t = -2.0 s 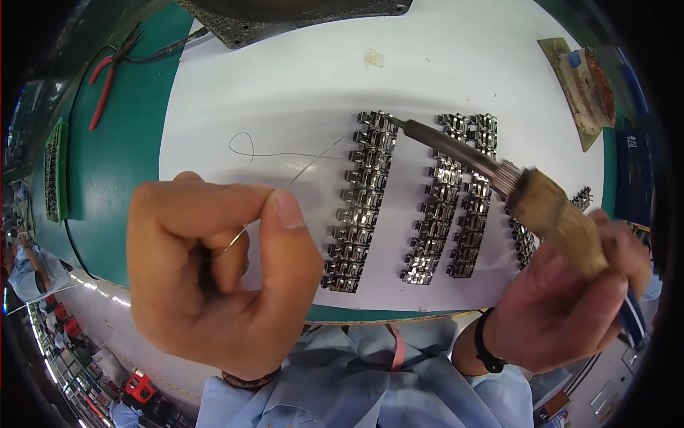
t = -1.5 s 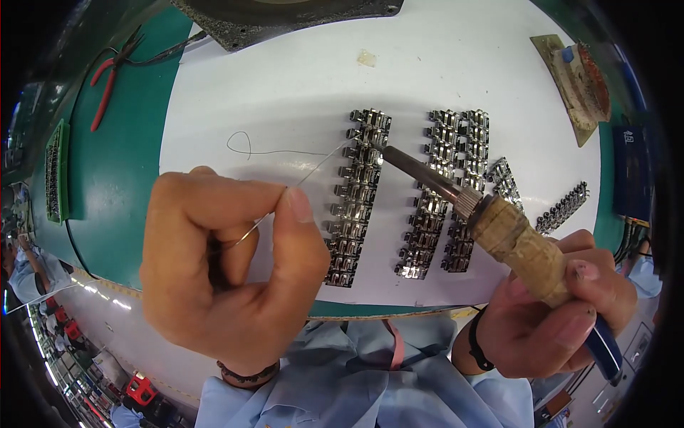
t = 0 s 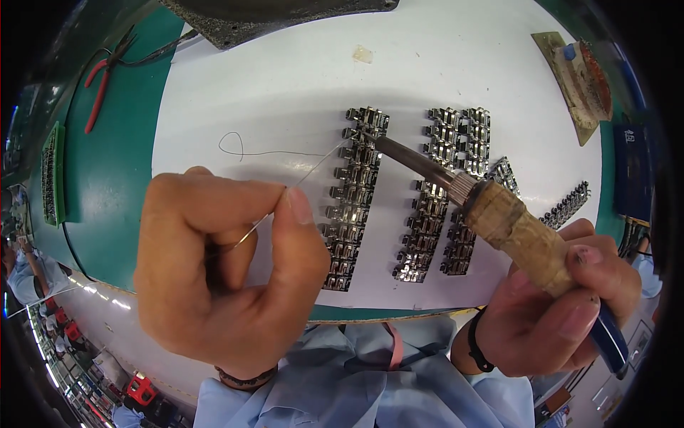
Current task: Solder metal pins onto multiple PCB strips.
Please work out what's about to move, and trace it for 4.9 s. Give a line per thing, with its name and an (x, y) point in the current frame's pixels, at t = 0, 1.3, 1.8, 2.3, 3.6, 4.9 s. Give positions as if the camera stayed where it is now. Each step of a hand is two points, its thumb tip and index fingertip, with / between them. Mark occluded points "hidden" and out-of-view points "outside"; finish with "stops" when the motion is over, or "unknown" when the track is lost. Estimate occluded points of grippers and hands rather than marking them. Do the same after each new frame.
soldering iron with tape-wrapped blue handle: (491, 209) (498, 208) (488, 195) (515, 215) (504, 234) (493, 199)
long silver solder wire: (289, 190) (294, 196) (299, 186) (285, 191) (297, 200) (307, 194)
left hand: (280, 187)/(265, 204) (282, 190)/(267, 212) (291, 185)/(276, 201) (282, 188)/(263, 205) (294, 190)/(275, 211) (297, 191)/(284, 207)
right hand: (579, 321)/(593, 247) (583, 317)/(590, 244) (581, 282)/(571, 223) (577, 283)/(569, 222) (578, 317)/(578, 259) (578, 266)/(562, 217)

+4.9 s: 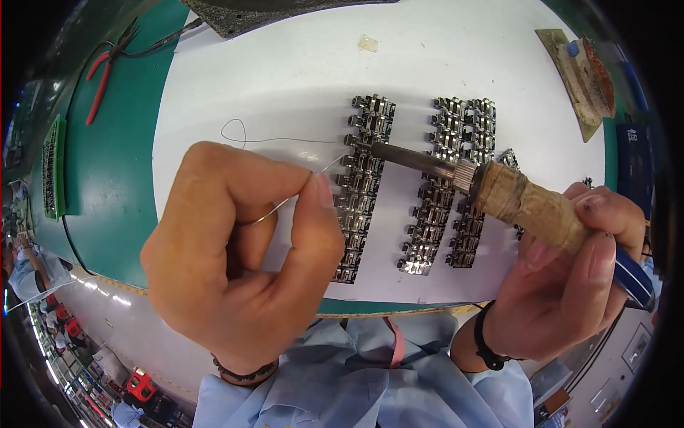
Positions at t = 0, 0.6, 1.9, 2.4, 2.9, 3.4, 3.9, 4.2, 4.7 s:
soldering iron with tape-wrapped blue handle: (498, 188) (504, 183) (484, 231) (479, 233) (506, 263) (491, 230) (484, 222) (485, 222) (504, 232)
long silver solder wire: (311, 180) (320, 176) (318, 186) (325, 181) (274, 169) (300, 178) (310, 180) (298, 181) (298, 175)
left hand: (301, 177)/(288, 193) (308, 178)/(297, 188) (306, 183)/(293, 200) (313, 180)/(303, 188) (272, 170)/(248, 173) (300, 179)/(275, 192) (308, 179)/(286, 192) (301, 178)/(278, 193) (298, 174)/(278, 186)
right hand: (583, 256)/(566, 208) (602, 233)/(567, 192) (577, 315)/(593, 264) (567, 323)/(580, 272) (578, 366)/(594, 301) (589, 355)/(599, 293) (587, 338)/(591, 283) (587, 334)/(590, 283) (587, 335)/(589, 289)

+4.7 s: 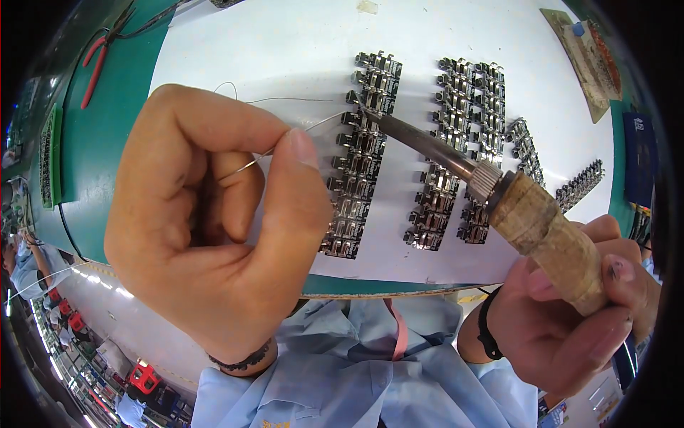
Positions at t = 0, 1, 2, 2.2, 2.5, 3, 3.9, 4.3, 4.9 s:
soldering iron with tape-wrapped blue handle: (517, 208) (569, 113) (549, 224) (516, 235) (503, 228) (487, 208) (509, 235) (514, 212) (502, 176)
long silver solder wire: (291, 137) (277, 67) (316, 89) (313, 88) (316, 86) (321, 87) (324, 84) (319, 66) (331, 110)
left hand: (290, 136)/(267, 149) (315, 89)/(272, 114) (368, 133)/(315, 154) (363, 130)/(312, 152) (367, 128)/(317, 150) (376, 129)/(330, 151) (374, 132)/(334, 151) (339, 89)/(295, 114) (310, 104)/(288, 130)

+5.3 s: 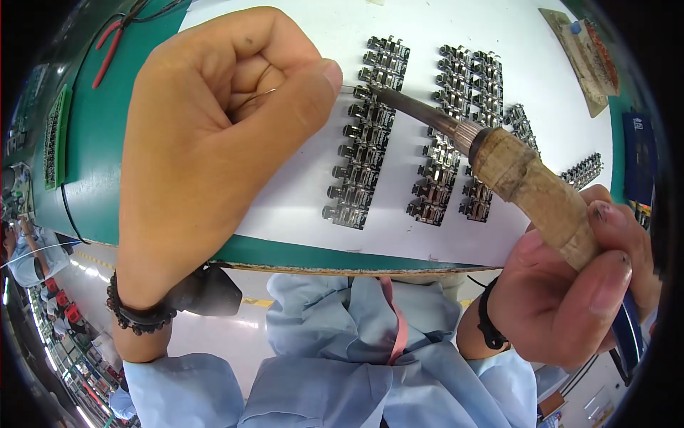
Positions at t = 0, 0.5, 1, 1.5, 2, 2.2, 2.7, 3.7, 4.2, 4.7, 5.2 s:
soldering iron with tape-wrapped blue handle: (497, 158) (520, 167) (517, 151) (507, 153) (536, 161) (529, 182) (505, 176) (509, 185) (501, 177) (514, 192) (501, 180)
long silver solder wire: (341, 87) (321, 57) (316, 114) (322, 113) (269, 104) (270, 145) (310, 133) (320, 137) (324, 134) (300, 149) (275, 122)
left hand: (323, 79)/(304, 101) (283, 59)/(265, 92) (315, 127)/(290, 136) (322, 125)/(299, 132) (269, 118)/(252, 132) (288, 133)/(265, 149) (312, 139)/(281, 157) (319, 143)/(291, 156) (317, 139)/(293, 155) (293, 153)/(275, 164) (270, 135)/(252, 147)
right hand: (613, 284)/(617, 229) (619, 268)/(604, 182) (628, 269)/(610, 181) (629, 273)/(614, 187) (633, 262)/(618, 180) (638, 275)/(629, 201) (613, 270)/(625, 226) (609, 298)/(619, 252) (611, 276)/(609, 230) (610, 290)/(613, 241) (599, 299)/(608, 240)

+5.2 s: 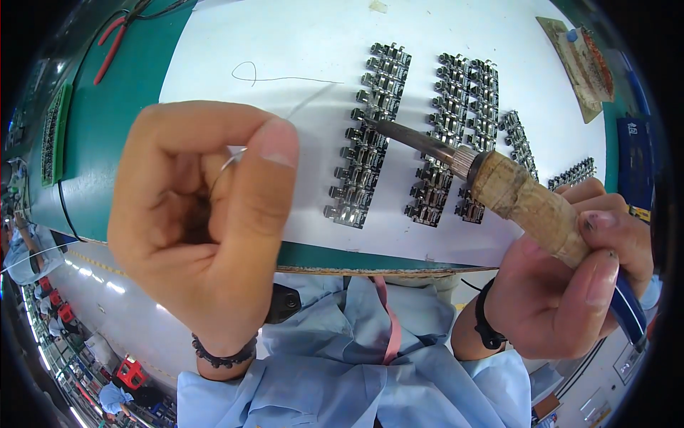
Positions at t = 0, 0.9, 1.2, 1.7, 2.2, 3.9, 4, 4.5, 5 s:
soldering iron with tape-wrapped blue handle: (497, 183) (507, 170) (548, 184) (501, 235) (483, 220) (488, 216) (493, 217) (501, 215) (499, 201)
long silver solder wire: (278, 122) (250, 145) (274, 145) (307, 169) (311, 163) hidden hidden (320, 171) (323, 166)
left hand: (273, 135)/(254, 146) (232, 165)/(224, 158) (242, 157)/(233, 154) (295, 175)/(272, 184) (299, 170)/(281, 177) unknown
right hand: (594, 296)/(602, 239) (591, 272)/(591, 215) (593, 284)/(592, 227) (565, 342)/(565, 283) (555, 336)/(556, 274) (573, 317)/(580, 249) (571, 321)/(573, 253) (582, 301)/(576, 242) (591, 281)/(582, 227)

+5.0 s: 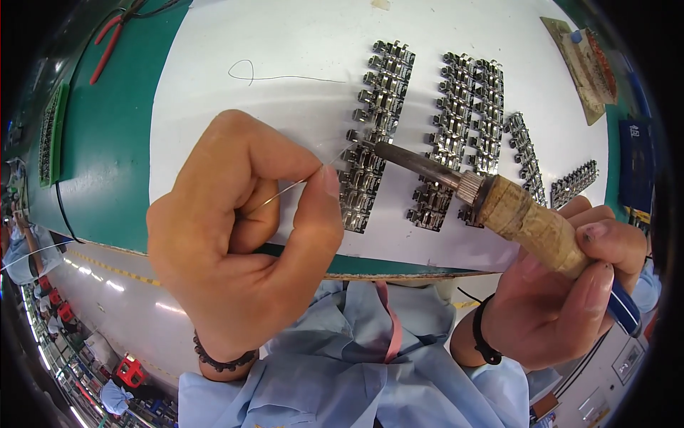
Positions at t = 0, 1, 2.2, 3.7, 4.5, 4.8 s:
soldering iron with tape-wrapped blue handle: (502, 204) (522, 228) (482, 237) (486, 233) (512, 264) (487, 275)
long silver solder wire: (324, 167) (292, 148) (322, 176) (324, 179) (283, 218) (300, 208)
left hand: (311, 174)/(294, 181) (278, 162)/(258, 169) (314, 182)/(296, 191) (318, 182)/(301, 194) (261, 219)/(241, 217) (287, 204)/(271, 209)
right hand: (592, 286)/(584, 232) (607, 311)/(596, 254) (554, 346)/(557, 283) (566, 337)/(568, 276) (576, 355)/(583, 305) (552, 375)/(562, 318)

